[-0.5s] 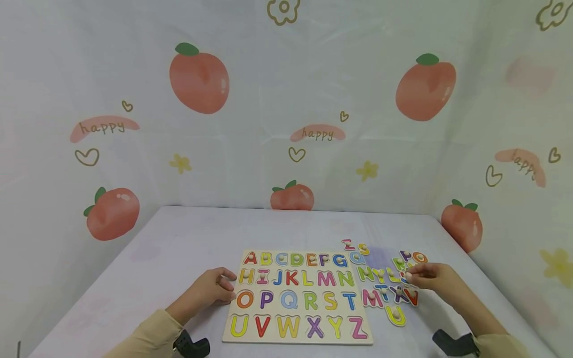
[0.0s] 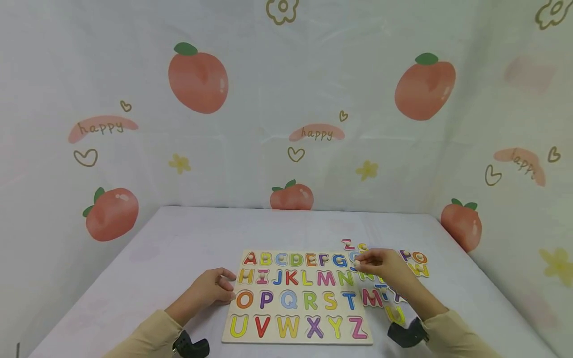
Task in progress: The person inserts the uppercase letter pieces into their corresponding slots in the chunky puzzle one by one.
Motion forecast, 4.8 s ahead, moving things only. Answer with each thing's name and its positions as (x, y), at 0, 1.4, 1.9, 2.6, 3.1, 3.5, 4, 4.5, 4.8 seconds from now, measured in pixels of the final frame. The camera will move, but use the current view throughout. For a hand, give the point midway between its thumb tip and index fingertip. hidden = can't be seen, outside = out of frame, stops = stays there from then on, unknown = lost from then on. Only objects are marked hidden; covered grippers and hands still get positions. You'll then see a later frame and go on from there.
blue letter J piece: (355, 266) (276, 278) stops
right hand: (354, 266) (273, 277) (275, 280) (275, 278) (297, 263) (344, 256) (399, 264) (405, 276) (403, 279)

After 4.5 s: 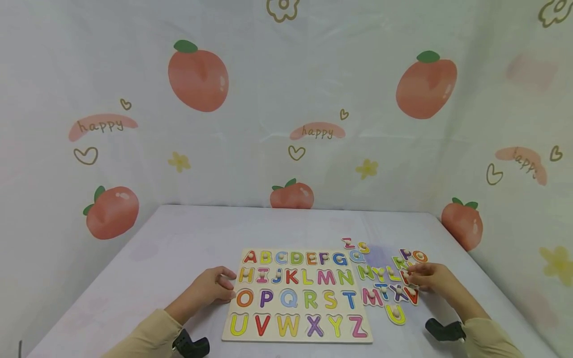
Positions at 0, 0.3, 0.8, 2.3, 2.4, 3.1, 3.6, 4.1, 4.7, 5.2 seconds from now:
red letter K piece: (407, 277) (407, 277) (408, 269) (292, 272) stops
right hand: (405, 275) (403, 278) (402, 271) (286, 271) (285, 274) (284, 278) (286, 276) (320, 262) (379, 259) (392, 270)

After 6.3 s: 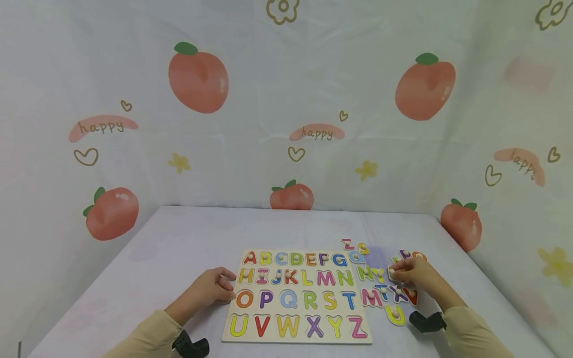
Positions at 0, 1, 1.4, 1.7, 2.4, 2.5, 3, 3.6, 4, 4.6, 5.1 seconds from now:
yellow-green letter L piece: (393, 273) (331, 262) (307, 273) stops
right hand: (390, 275) (328, 263) (305, 275) (301, 278) (299, 281) (300, 281) (301, 279) (329, 266) (360, 265) (373, 287) (370, 297)

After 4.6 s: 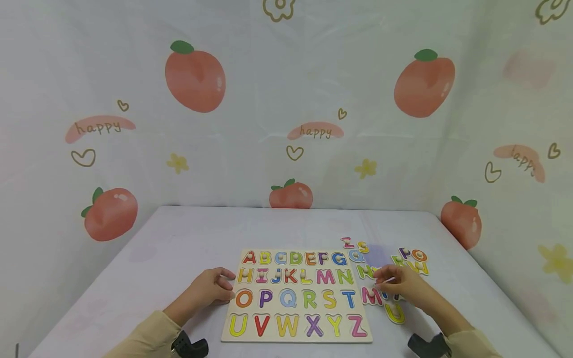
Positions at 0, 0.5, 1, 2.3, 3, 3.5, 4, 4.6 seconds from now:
pink letter M piece: (371, 296) (371, 296) (371, 296) (353, 275) (324, 276) stops
right hand: (373, 285) (370, 296) (368, 299) (350, 277) (321, 277) (321, 278) (322, 279) (337, 265)

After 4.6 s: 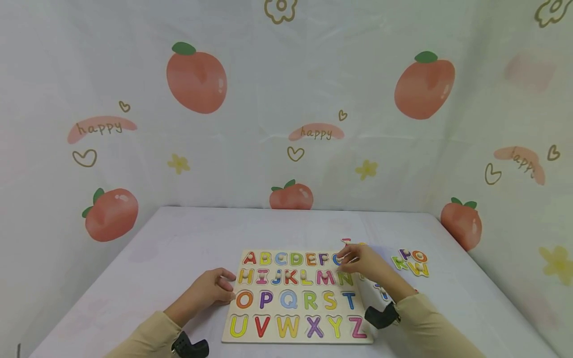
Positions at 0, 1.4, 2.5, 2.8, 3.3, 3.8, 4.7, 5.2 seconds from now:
green letter N piece: hidden (364, 272) (358, 266) (347, 274) stops
right hand: (338, 266) (365, 273) (357, 270) (346, 275) (343, 279) (344, 281) (362, 268) (402, 248)

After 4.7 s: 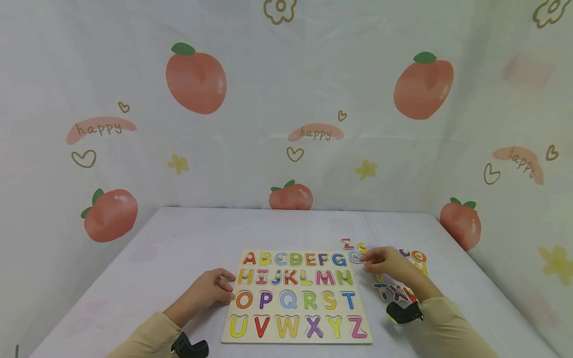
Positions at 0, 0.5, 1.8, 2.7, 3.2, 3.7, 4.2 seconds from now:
orange letter O piece: (419, 257) hidden (419, 257) (371, 242) (304, 266) (263, 283) (246, 297)
right hand: (361, 268) (401, 248) (416, 258) (369, 244) (301, 268) (260, 288) (242, 299)

